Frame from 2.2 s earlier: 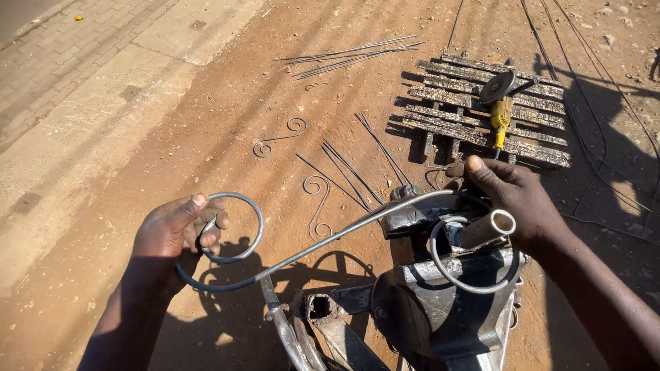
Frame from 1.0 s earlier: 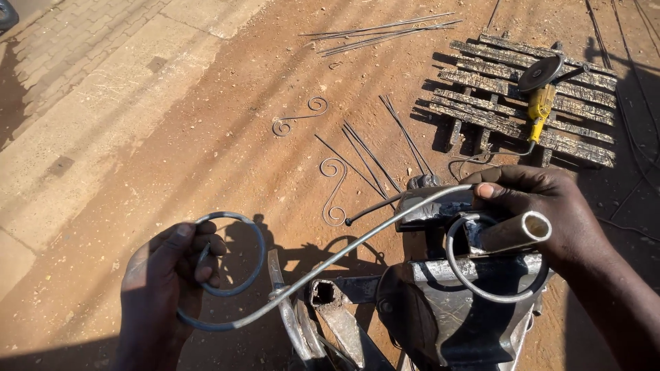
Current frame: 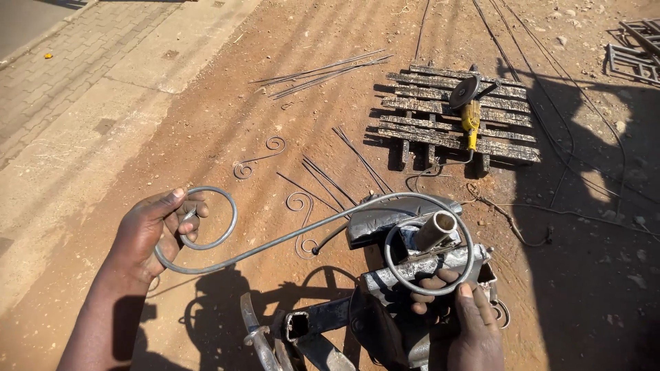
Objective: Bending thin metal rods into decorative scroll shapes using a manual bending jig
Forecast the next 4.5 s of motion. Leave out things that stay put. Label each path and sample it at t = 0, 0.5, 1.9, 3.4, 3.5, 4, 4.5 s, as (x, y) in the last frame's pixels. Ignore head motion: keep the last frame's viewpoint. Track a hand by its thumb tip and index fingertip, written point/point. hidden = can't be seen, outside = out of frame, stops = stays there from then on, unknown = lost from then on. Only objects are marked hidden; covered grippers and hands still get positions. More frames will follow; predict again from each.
S-shaped metal scroll rod: (315, 226) (333, 237) (319, 203) stops
left hand: (183, 191)/(202, 197) (142, 201)/(174, 208) (175, 167)/(195, 175) (212, 149)/(225, 161) stops
right hand: (463, 285)/(441, 275) (591, 301)/(506, 250) (509, 233)/(482, 196) (441, 248)/(445, 219) (440, 245)/(445, 220) (420, 236)/(432, 215) (489, 263)/(470, 222)

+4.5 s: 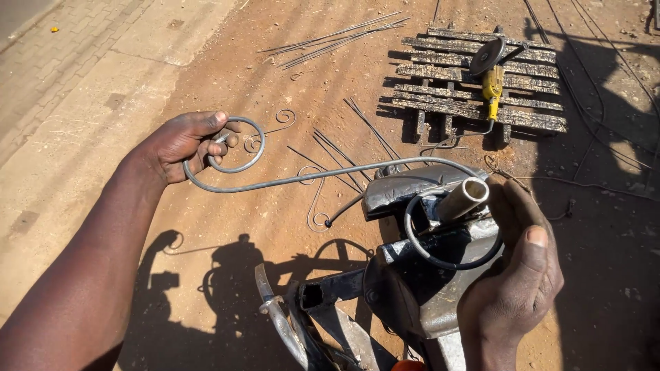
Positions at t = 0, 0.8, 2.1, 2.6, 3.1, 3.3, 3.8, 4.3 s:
S-shaped metal scroll rod: (340, 172) (335, 178) (325, 200) (321, 205) (328, 213) (325, 212) (332, 201) (326, 212)
left hand: (225, 116)/(239, 128) (215, 129)/(230, 143) (187, 175)/(204, 187) (180, 192)/(197, 202) (181, 200)/(200, 207) (180, 196)/(201, 200) (184, 184)/(203, 189) (190, 192)/(208, 198)
right hand: (536, 231)/(510, 188) (458, 196)/(471, 183) (445, 191)/(452, 184) (446, 185)/(455, 181) (459, 198)/(451, 192) (543, 210)/(520, 167) (519, 225)/(522, 190) (491, 215)/(455, 204)

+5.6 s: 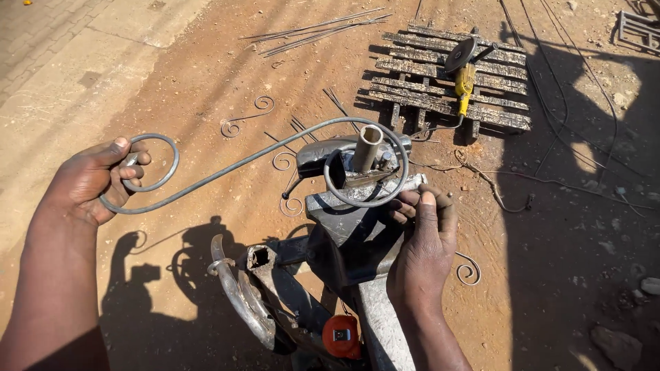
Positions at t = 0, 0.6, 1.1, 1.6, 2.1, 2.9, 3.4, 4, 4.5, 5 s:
S-shaped metal scroll rod: (253, 158) (256, 158) (253, 170) (247, 188) (249, 189) (250, 223) (250, 202) (253, 219) (257, 177) (263, 185)
left hand: (124, 143)/(138, 148) (119, 141)/(137, 150) (88, 185)/(109, 192) (78, 235)/(99, 238) (79, 237)/(102, 239) (86, 228)/(112, 231) (87, 242)/(113, 244) (66, 297)/(93, 283) unknown
right hand: (427, 194)/(425, 185) (411, 193)/(380, 220) (409, 177)/(389, 208) (405, 165)/(395, 202) (406, 161)/(397, 196) (411, 94)/(386, 98) (379, 88)/(345, 113) (347, 94)/(313, 110) (326, 95)/(306, 118) (326, 92)/(310, 120)

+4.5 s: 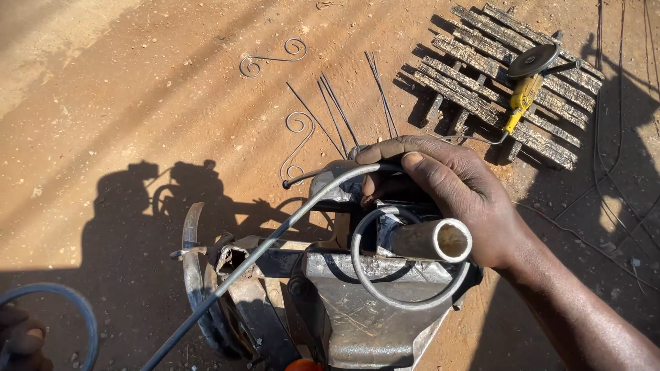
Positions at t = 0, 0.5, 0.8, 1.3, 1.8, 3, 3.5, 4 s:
S-shaped metal scroll rod: (258, 253) (263, 263) (240, 281) (250, 303) (248, 296) (273, 306) (262, 263) (264, 175)
right hand: (406, 156)/(357, 167) (405, 146)/(362, 169) (431, 141)/(364, 141) (438, 140)/(375, 134) (441, 132)/(375, 138) (342, 196)/(348, 202) (539, 233)/(538, 220) (520, 287)/(494, 256)

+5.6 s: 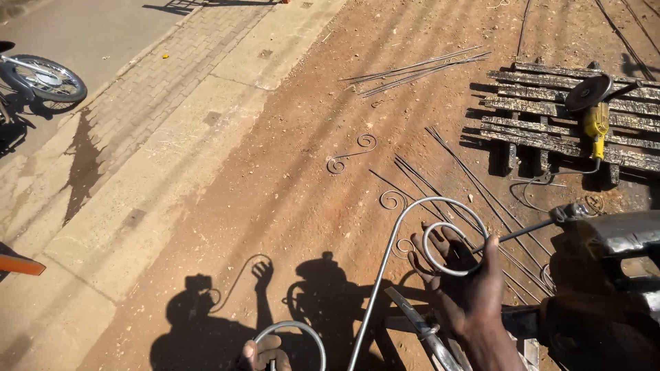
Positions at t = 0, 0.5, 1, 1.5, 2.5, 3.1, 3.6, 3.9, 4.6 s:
S-shaped metal scroll rod: (377, 283) (297, 213) (367, 136) (425, 112) (399, 201) (404, 223) stops
left hand: (246, 352)/(266, 344) (305, 227)/(310, 229) (374, 145)/(377, 151) (388, 93)/(389, 99) (382, 170)/(384, 172) (389, 195)/(395, 194) stops
right hand: (497, 234)/(441, 230) (305, 243)/(304, 214) (360, 143)/(374, 133) (423, 111)/(434, 115) (429, 233)/(418, 237) (409, 253)/(420, 253) (408, 260)/(418, 257) stops

